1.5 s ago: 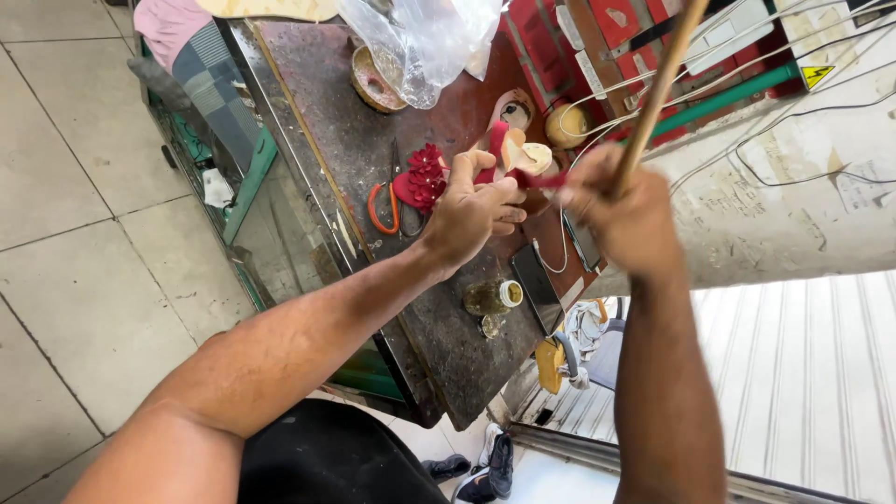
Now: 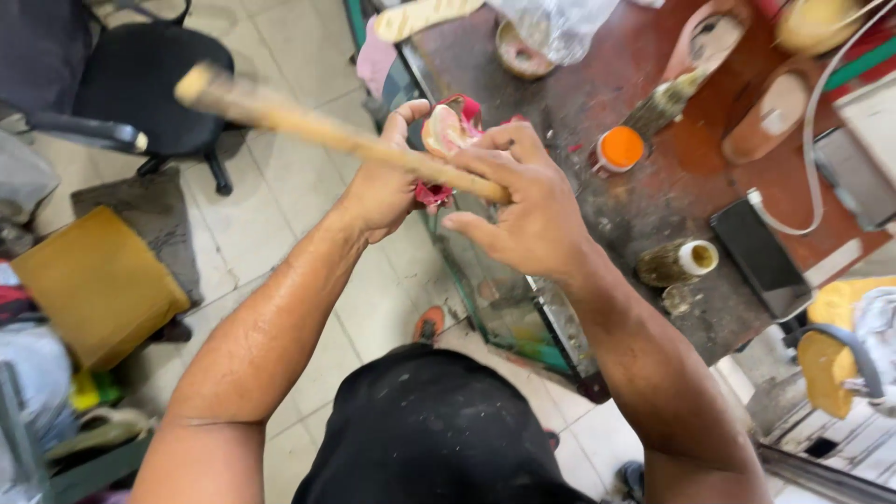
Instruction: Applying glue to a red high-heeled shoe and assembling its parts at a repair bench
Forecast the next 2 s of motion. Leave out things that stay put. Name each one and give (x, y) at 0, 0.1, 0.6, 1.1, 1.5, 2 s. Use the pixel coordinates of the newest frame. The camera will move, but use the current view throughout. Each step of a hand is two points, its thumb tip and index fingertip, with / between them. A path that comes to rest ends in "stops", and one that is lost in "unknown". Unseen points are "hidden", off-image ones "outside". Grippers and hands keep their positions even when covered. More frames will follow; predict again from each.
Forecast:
red high-heeled shoe: (442, 147) (467, 109) (566, 66) (627, 66) (638, 91) (641, 84)
long wooden-handled glue brush: (357, 141) (346, 140) outside outside outside (822, 255)
left hand: (447, 170)/(425, 103) (475, 142)/(452, 77) (560, 41)/(553, 18) (636, 125)/outside (625, 139)/outside (691, 126)/(647, 34)
right hand: (444, 207)/(453, 153) (467, 167)/(461, 143) (586, 67)/(608, 63) (667, 11)/outside (741, 45)/(765, 33) (663, 218)/(687, 217)

